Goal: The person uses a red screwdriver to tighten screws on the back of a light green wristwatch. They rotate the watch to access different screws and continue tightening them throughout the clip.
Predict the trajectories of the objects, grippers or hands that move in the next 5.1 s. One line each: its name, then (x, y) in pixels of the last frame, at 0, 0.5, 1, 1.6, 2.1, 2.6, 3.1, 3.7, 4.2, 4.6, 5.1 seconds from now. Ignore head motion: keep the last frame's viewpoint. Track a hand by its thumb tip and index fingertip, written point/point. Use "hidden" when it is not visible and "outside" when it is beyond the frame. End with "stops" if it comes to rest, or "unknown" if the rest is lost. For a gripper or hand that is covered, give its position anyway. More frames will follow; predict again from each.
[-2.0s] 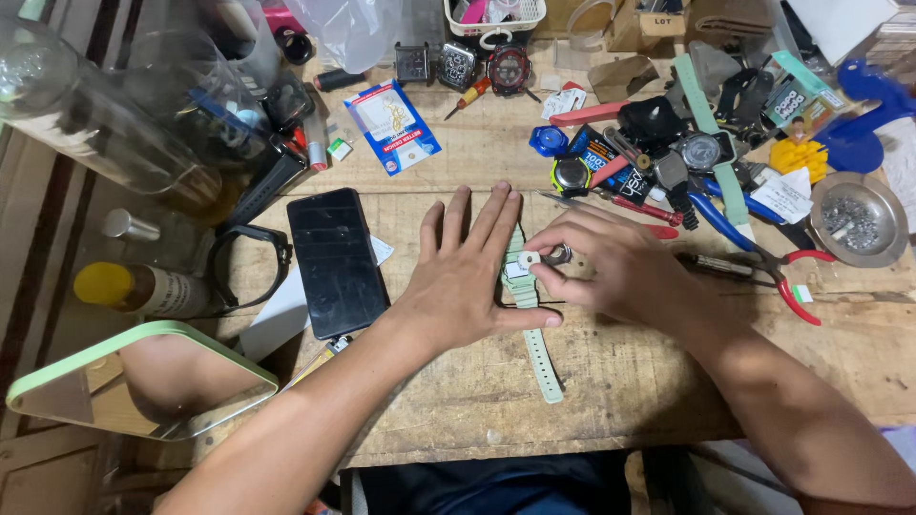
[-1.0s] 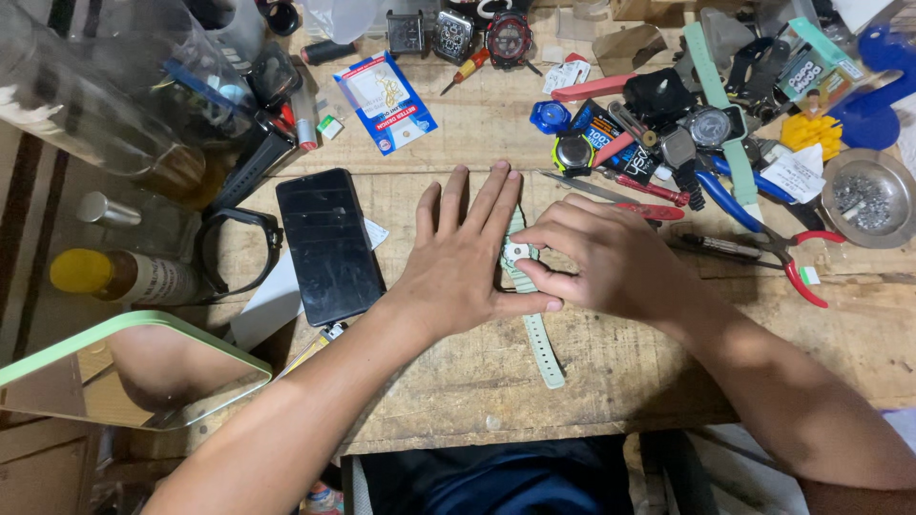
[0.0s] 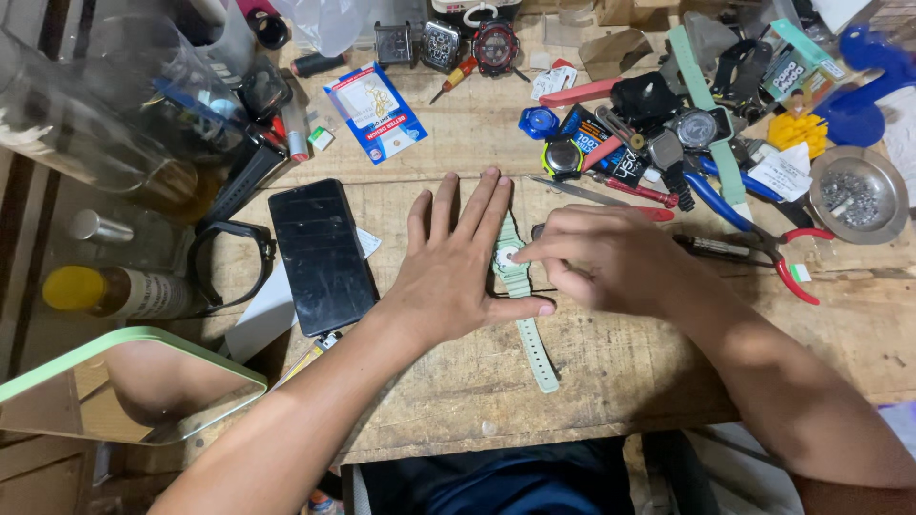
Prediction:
red screwdriver: (635, 190) (635, 190) (635, 190) hidden hidden (643, 189) (639, 191) (626, 167) (595, 190) stops
right hand: (541, 263)/(520, 251) (541, 270)/(517, 264) (549, 247)/(524, 237) (591, 196)/(559, 189) (627, 169)/(607, 171) (675, 186)/(662, 195) (650, 197)/(649, 190) (633, 159)/(624, 159) (602, 185)/(592, 182) (601, 182)/(591, 182) (602, 176)/(596, 179)

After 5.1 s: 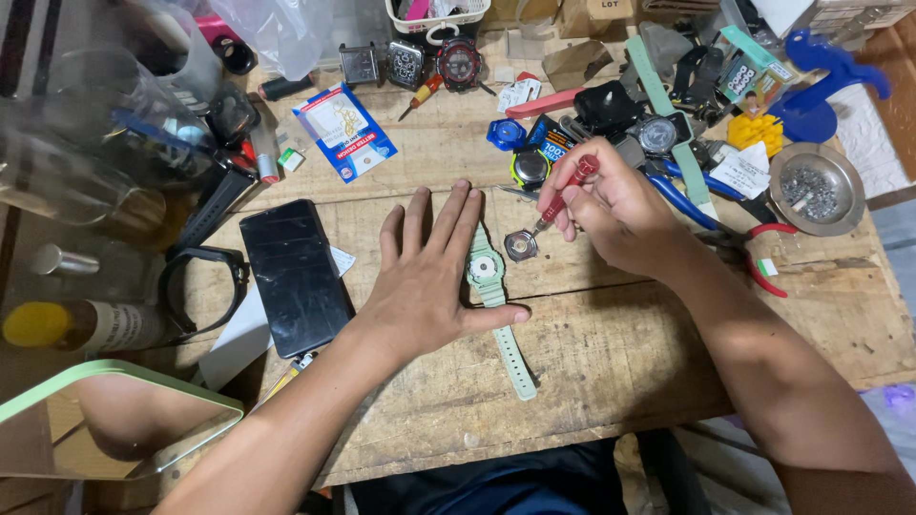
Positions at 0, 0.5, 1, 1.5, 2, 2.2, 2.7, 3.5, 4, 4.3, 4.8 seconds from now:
red screwdriver: (564, 196) (561, 200) (542, 218) (536, 223) (536, 223) (535, 225) (534, 226) (535, 224) (533, 233) (532, 245) (527, 232)
right hand: (565, 185)/(559, 187) (566, 189)/(558, 188) (544, 220)/(539, 212) (535, 224)/(532, 219) (536, 223)/(531, 219) (534, 226)/(529, 222) (535, 226)/(529, 223) (535, 224)/(532, 220) (536, 233)/(529, 228) (527, 257)/(523, 244) (511, 247)/(525, 226)

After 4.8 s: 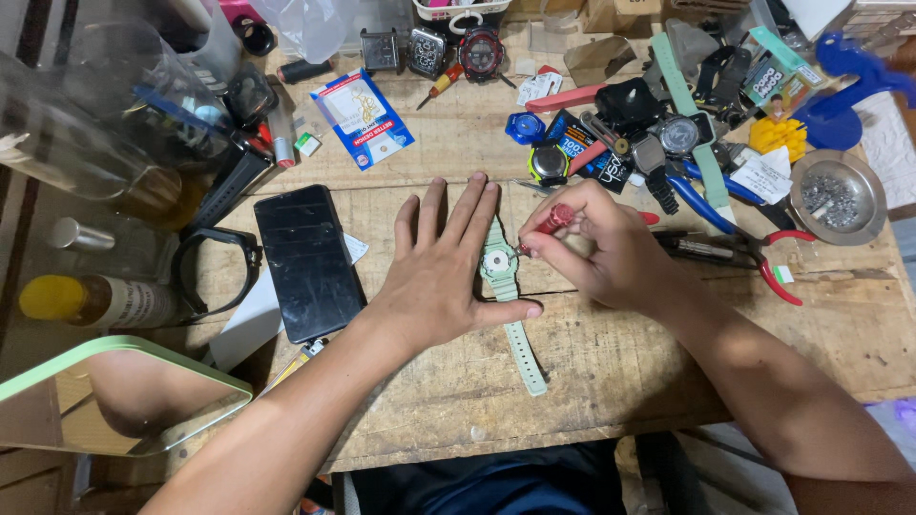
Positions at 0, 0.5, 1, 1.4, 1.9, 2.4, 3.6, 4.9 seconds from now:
red screwdriver: (545, 227) (539, 231) (533, 232) (532, 236) (531, 235) (529, 233) (534, 246) (536, 232)
right hand: (528, 242)/(543, 221) (556, 236)/(526, 195) (550, 233)/(518, 191) (529, 236)/(515, 195) (522, 248)/(512, 204) (523, 246)/(513, 195) (513, 262)/(501, 211) (535, 249)/(516, 193)

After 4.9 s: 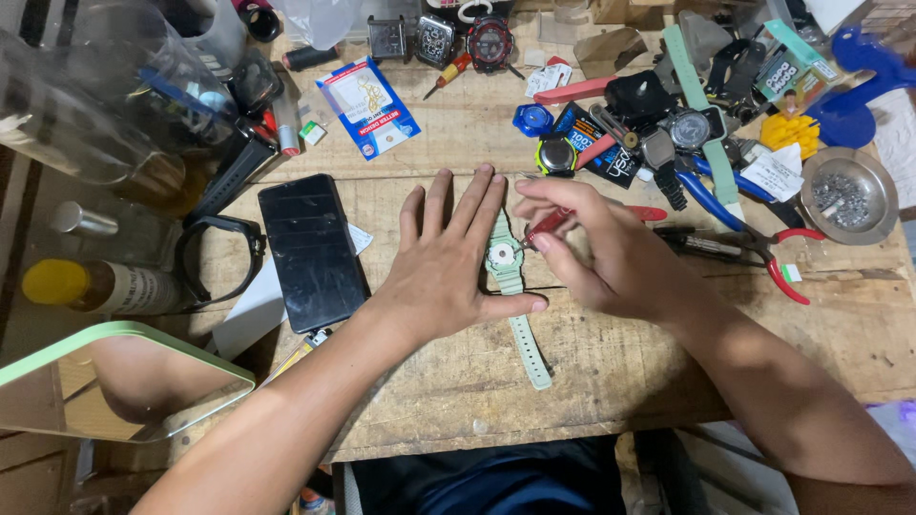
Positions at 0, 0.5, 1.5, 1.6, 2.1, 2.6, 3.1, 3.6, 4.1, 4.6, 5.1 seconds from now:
light green wristwatch: (504, 259) (504, 259) (504, 259) (504, 259) (504, 259) (504, 259) (513, 254) (510, 246) (522, 249) (507, 254) (504, 252)
red screwdriver: (545, 225) (544, 227) (549, 224) (552, 223) (553, 220) (554, 221) (609, 180) (629, 166) (614, 172) (582, 198) (575, 203)
left hand: (544, 307)/(500, 177) (543, 307)/(502, 178) (544, 305)/(502, 177) (543, 306)/(501, 177) (545, 306)/(504, 174) (545, 306)/(504, 175) (543, 272)/(540, 176) (487, 271)/(487, 234) (536, 292)/(523, 282) (521, 300)/(523, 199) (520, 300)/(510, 189)
right hand: (544, 242)/(525, 184) (523, 248)/(509, 183) (532, 248)/(522, 197) (531, 248)/(524, 201) (531, 251)/(517, 183) (538, 252)/(522, 180) (594, 180)/(605, 127) (618, 163)/(621, 112) (607, 183)/(612, 117) (572, 211)/(564, 160) (562, 211)/(557, 163)

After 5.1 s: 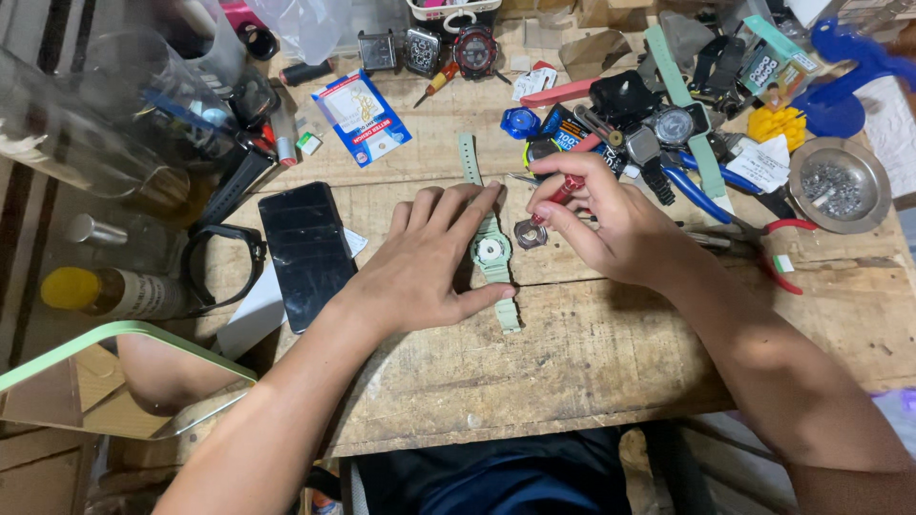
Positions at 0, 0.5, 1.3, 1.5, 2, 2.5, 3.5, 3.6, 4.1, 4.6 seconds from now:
red screwdriver: (557, 200) (557, 199) (558, 199) (558, 203) (544, 217) (542, 218) (538, 225) (538, 225) (537, 225) (539, 212)
left hand: (507, 296)/(495, 190) (509, 295)/(494, 225) (508, 292)/(484, 250) stops
right hand: (544, 209)/(537, 162) (547, 205)/(539, 163) (550, 204)/(544, 160) (545, 211)/(540, 164) (527, 228)/(523, 185) (524, 233)/(518, 188) (526, 238)/(518, 196) (527, 240)/(519, 196) (522, 239)/(514, 197) (530, 221)/(530, 170)

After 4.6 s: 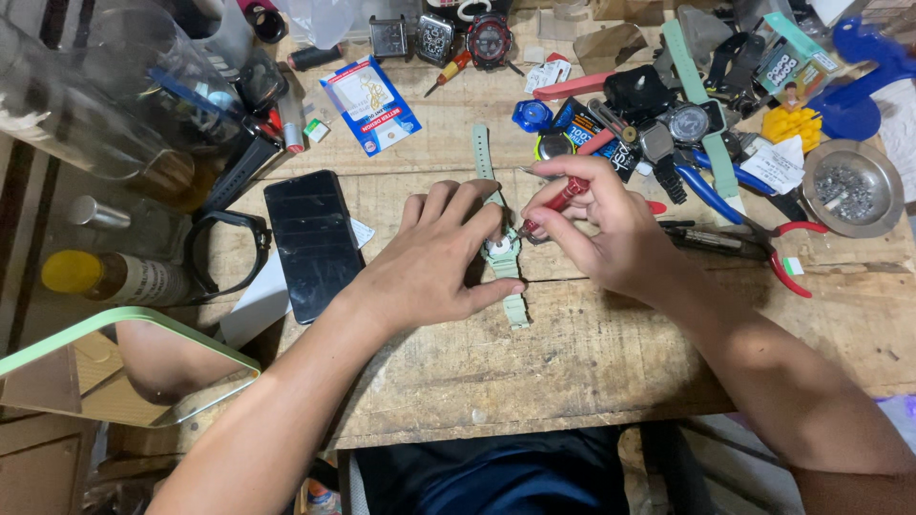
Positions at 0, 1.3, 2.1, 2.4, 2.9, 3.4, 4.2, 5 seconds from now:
left hand: (517, 288)/(492, 245) (516, 285)/(491, 245) (516, 287)/(491, 244) (515, 289)/(491, 245) (515, 288)/(493, 245) (531, 287)/(505, 238) (530, 290)/(498, 243) (527, 287)/(529, 203)
right hand: (543, 215)/(545, 162) (550, 170)/(559, 160) (545, 187)/(556, 162) (531, 226)/(525, 172) (531, 226)/(515, 163) (550, 209)/(539, 165) (527, 231)/(529, 169) (542, 221)/(522, 172)

